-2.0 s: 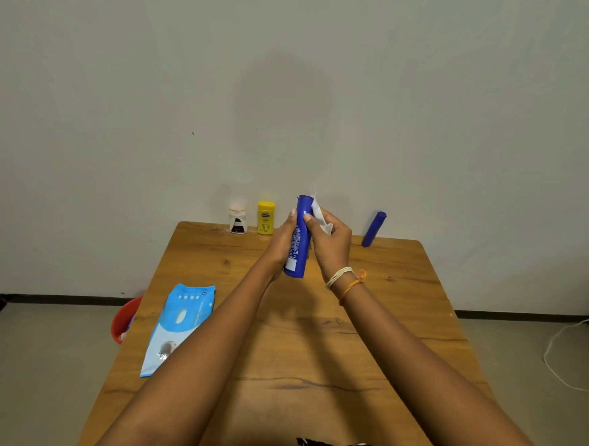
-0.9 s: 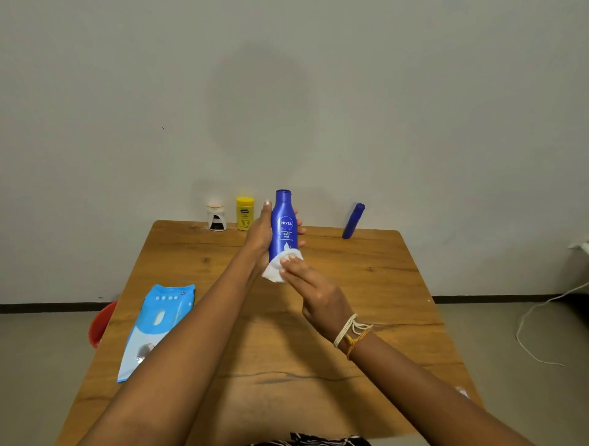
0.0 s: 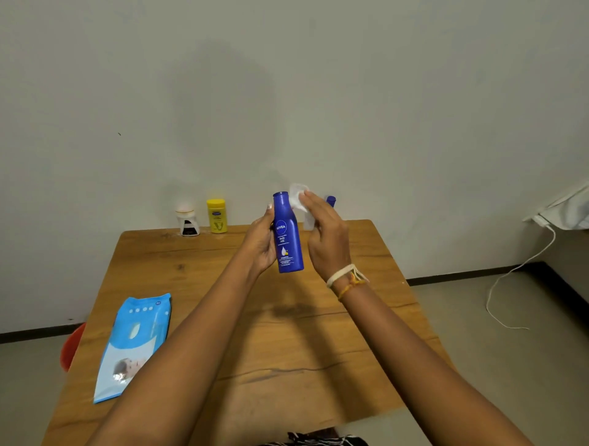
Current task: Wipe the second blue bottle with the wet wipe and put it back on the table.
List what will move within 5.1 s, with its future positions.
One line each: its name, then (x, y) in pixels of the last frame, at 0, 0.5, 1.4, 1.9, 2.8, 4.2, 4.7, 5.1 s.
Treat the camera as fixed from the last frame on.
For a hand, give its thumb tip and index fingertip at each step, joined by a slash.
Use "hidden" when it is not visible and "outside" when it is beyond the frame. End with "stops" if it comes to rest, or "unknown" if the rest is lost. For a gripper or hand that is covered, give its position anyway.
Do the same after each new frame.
blue Nivea lotion bottle: (286, 234) (271, 236) (276, 228) (275, 219) (278, 221) (301, 256) (305, 263) (308, 257)
white wet wipe: (300, 200) (281, 255) (286, 223) (311, 255) (283, 263) (332, 223) (330, 241) (345, 236)
left hand: (275, 206)/(289, 214) (263, 198)/(284, 218) (259, 194)/(283, 202) (255, 188)/(278, 194) (267, 191)/(287, 200) (319, 249)/(307, 228) (323, 254)/(313, 235) (321, 246)/(315, 226)
right hand: (304, 216)/(304, 197) (300, 267)/(283, 248) (307, 242)/(295, 220) (316, 259)/(312, 244) (292, 266)/(279, 251) (347, 221)/(334, 208) (345, 237)/(330, 226) (352, 242)/(348, 234)

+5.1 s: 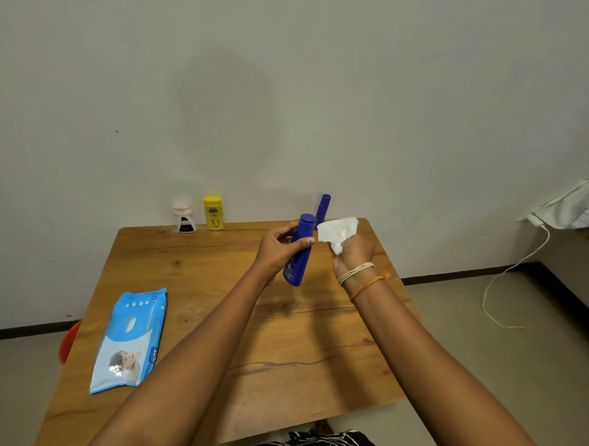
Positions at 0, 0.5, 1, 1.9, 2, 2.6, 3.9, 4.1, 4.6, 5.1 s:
blue Nivea lotion bottle: (300, 251) (298, 246) (296, 239) (305, 225) (305, 222) (318, 217) (339, 213) stops
white wet wipe: (337, 232) (322, 231) (329, 231) (313, 207) (306, 212) (342, 251) (349, 223) (348, 222) (352, 226) (350, 231)
left hand: (313, 241)/(307, 221) (309, 238)/(300, 215) (308, 233)/(294, 213) (306, 215)/(301, 201) (307, 213)/(302, 198) (316, 207)/(311, 200) (341, 230)/(331, 217) (340, 229)/(330, 217) (340, 232)/(328, 221) (340, 225)/(345, 229)
right hand: (344, 237)/(340, 229) (325, 237)/(323, 222) (328, 237)/(326, 226) (319, 224)/(319, 196) (316, 235)/(311, 202) (341, 239)/(337, 237) (342, 220)/(344, 216) (341, 219)/(343, 215) (343, 221)/(352, 218) (350, 228)/(350, 227)

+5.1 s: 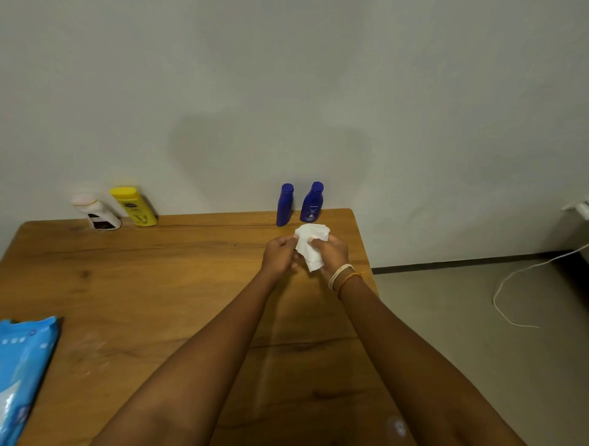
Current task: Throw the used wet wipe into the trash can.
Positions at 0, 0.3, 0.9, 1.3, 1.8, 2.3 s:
white wet wipe: (311, 244) (278, 266) (164, 336) (70, 368) outside outside
left hand: (296, 236)/(302, 242) (265, 260)/(265, 260) (132, 323)/(152, 318) (48, 376)/(62, 360) outside outside
right hand: (311, 239)/(315, 235) (274, 266)/(278, 254) (175, 340)/(180, 325) (86, 372)/(79, 368) outside outside

